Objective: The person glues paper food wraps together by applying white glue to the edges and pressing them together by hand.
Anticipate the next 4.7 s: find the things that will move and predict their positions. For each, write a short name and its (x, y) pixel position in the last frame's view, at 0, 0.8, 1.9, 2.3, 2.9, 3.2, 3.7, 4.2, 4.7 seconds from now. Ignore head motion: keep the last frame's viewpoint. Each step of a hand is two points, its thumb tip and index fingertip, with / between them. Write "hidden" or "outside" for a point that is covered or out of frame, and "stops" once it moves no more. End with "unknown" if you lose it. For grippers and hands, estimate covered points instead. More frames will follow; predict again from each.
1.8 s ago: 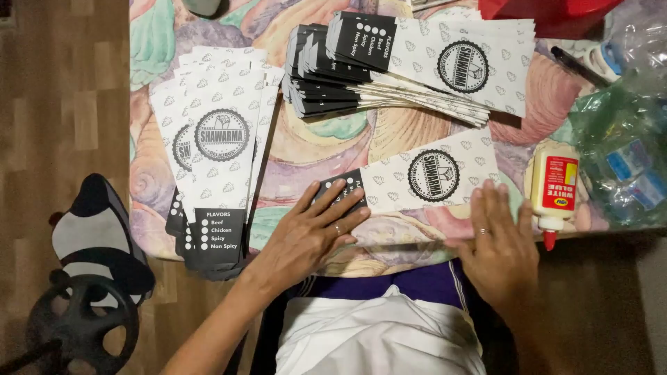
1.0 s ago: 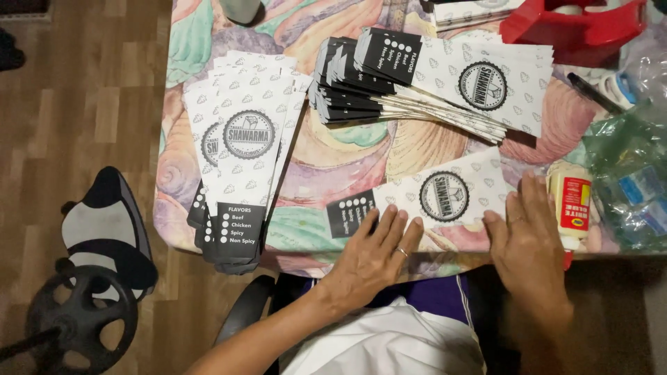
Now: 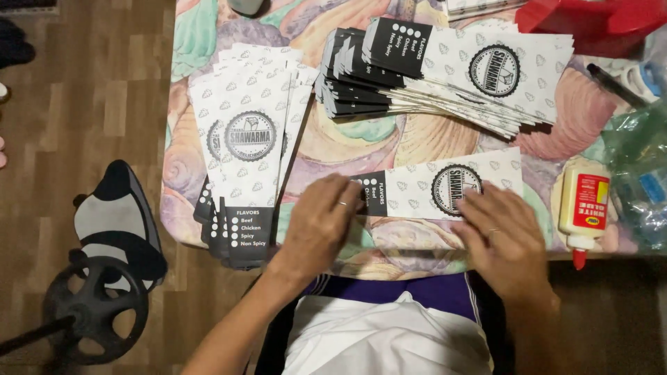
white glue bottle with red tip: (585, 205) (617, 238) (605, 236) (514, 228) (392, 206) (536, 205) (574, 200) (579, 205) (579, 205)
black and white shawarma paper wrap: (432, 190) (433, 188) (444, 192) (443, 188) (445, 183) (429, 189) (432, 189) stops
left hand: (359, 201)/(357, 184) (379, 205)/(396, 196) (395, 185)/(386, 190) (397, 178)/(387, 185) (397, 174)/(387, 181) (403, 183)/(383, 188) (407, 209)/(406, 189) (403, 209)/(409, 185) (405, 211)/(412, 182)
right hand: (463, 217)/(464, 203) (640, 230)/(636, 229) (590, 228)/(635, 227) (507, 227)/(531, 225) (382, 215)/(406, 200) (540, 205)/(552, 196) (568, 204)/(593, 187) (418, 246)/(427, 210) (426, 208)/(422, 175)

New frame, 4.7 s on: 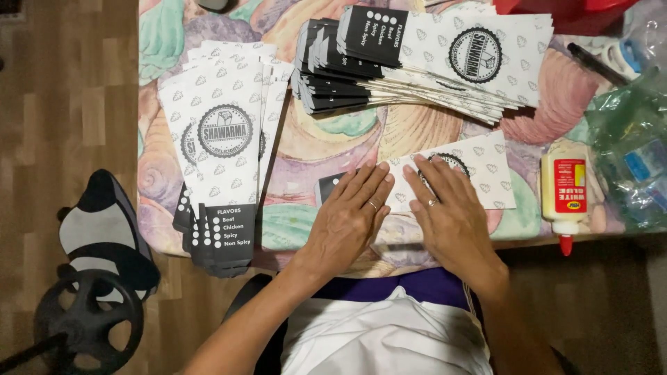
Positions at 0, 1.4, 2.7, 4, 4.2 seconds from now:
white glue bottle with red tip: (565, 190) (565, 190) (565, 190) (573, 217) (587, 219)
black and white shawarma paper wrap: (419, 181) (415, 193) (210, 164) stops
black and white shawarma paper wrap: (450, 49) (450, 49) (417, 176) stops
left hand: (390, 206)/(394, 177) (412, 251)/(402, 180) (351, 201)/(360, 176) (375, 174)/(367, 183) (370, 179)/(367, 182)
right hand: (411, 201)/(405, 168) (441, 218)/(464, 158) (548, 191)/(556, 180) (558, 210)/(598, 202) (576, 210)/(616, 205)

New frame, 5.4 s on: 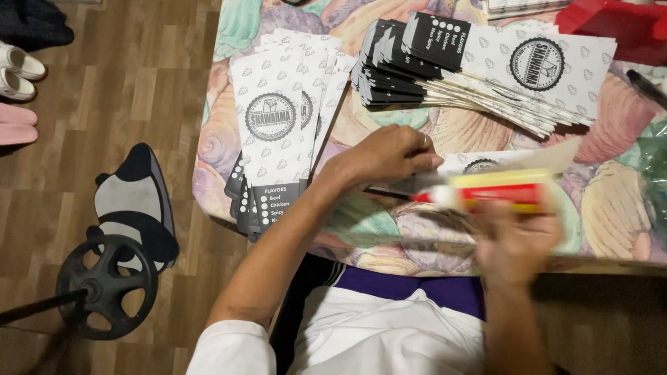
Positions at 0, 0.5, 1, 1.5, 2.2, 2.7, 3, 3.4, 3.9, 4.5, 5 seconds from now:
white glue bottle with red tip: (492, 194) (616, 206) (623, 211) (623, 211) (623, 211) (623, 211) (623, 211) (623, 211) (614, 205) (616, 224) (633, 227)
black and white shawarma paper wrap: (464, 167) (462, 180) (463, 180) (460, 177) (457, 185) (442, 192) (296, 128) (285, 132) stops
black and white shawarma paper wrap: (512, 56) (512, 56) (512, 56) (512, 56) (512, 56) (512, 56) (511, 54) (478, 145) (463, 179) stops
left hand: (437, 161)/(421, 167) (439, 192)/(443, 174) (437, 193)/(447, 170) (470, 244)/(466, 187) (444, 248)/(442, 173) (382, 209)/(378, 211) (257, 149)/(261, 154) (284, 152)/(272, 138) (430, 205)/(435, 182) (420, 179)/(419, 181) (426, 172)/(414, 179)
right hand: (490, 199)/(519, 192) (614, 201)/outside (473, 234)/(513, 193) (474, 195)/(481, 157) (471, 215)/(513, 156) (569, 131)/(565, 114) (516, 104)/(527, 68) (513, 171)/(499, 155) (597, 219)/(646, 202) (598, 222)/(629, 216) (617, 224)/(661, 221)

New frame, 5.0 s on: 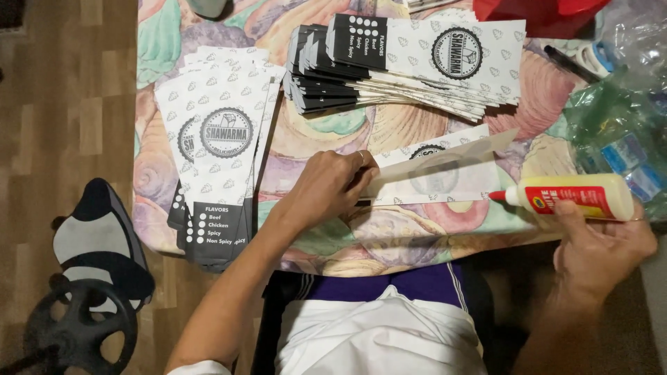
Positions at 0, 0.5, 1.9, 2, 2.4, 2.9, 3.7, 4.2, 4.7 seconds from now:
white glue bottle with red tip: (570, 197) (543, 200) (548, 171) (544, 184) stops
left hand: (373, 172)/(364, 181) (373, 169)/(365, 179) (366, 208)/(363, 191) (358, 208)/(356, 194) (357, 207)/(354, 197) (356, 205)/(354, 197) (350, 206)/(363, 203) (359, 208)/(361, 209) (376, 182)/(380, 160)
right hand: (559, 195)/(596, 186) (533, 199)/(567, 187) (533, 181)/(545, 170) (489, 194)/(488, 189) (457, 203)/(453, 197) (457, 200)/(454, 195) (444, 217)/(434, 204) (406, 201)/(421, 195) (408, 203)/(406, 150)

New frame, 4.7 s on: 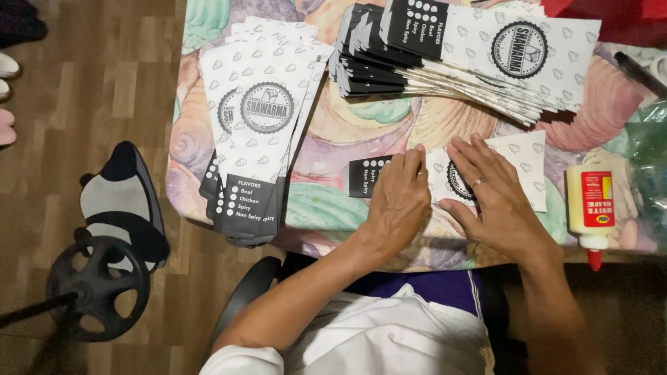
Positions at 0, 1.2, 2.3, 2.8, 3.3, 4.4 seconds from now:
white glue bottle with red tip: (592, 203) (592, 203) (592, 203) (592, 203) (592, 203) (592, 227)
black and white shawarma paper wrap: (446, 173) (449, 175) (448, 173) (410, 196) (254, 136) (256, 137)
black and white shawarma paper wrap: (494, 42) (494, 42) (494, 42) (496, 43) (462, 139) (457, 180)
left hand: (410, 178)/(419, 156) (389, 187)/(383, 151) (422, 233)/(433, 192) (352, 224)/(373, 188) (270, 156)/(254, 138) (387, 194)/(390, 171)
right hand: (442, 204)/(449, 148) (479, 169)/(530, 129) (508, 180)/(529, 135) (530, 101)/(535, 72) (502, 182)/(486, 172) (582, 227)/(627, 225)

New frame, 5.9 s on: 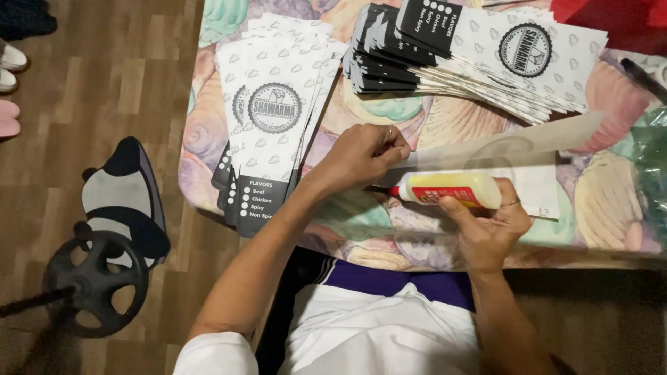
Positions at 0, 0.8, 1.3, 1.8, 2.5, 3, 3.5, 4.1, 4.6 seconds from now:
white glue bottle with red tip: (446, 191) (606, 198) (607, 192) stops
black and white shawarma paper wrap: (474, 161) (467, 172) (466, 173) (467, 172) (468, 171) (467, 171) stops
left hand: (404, 154)/(399, 159) (406, 199)/(413, 182) (398, 196)/(403, 187) (396, 193)/(403, 187) (397, 191)/(408, 186) (406, 191)/(420, 192) (414, 199)/(417, 195) (446, 169)/(443, 154) (383, 180)/(368, 151)
right hand: (442, 196)/(472, 188) (607, 188)/(638, 173) (520, 214)/(511, 207) (521, 211)/(514, 205) (521, 208)/(514, 204) (516, 208)/(509, 203) (459, 188)/(458, 178) (464, 194)/(469, 150) (497, 172)/(524, 135)

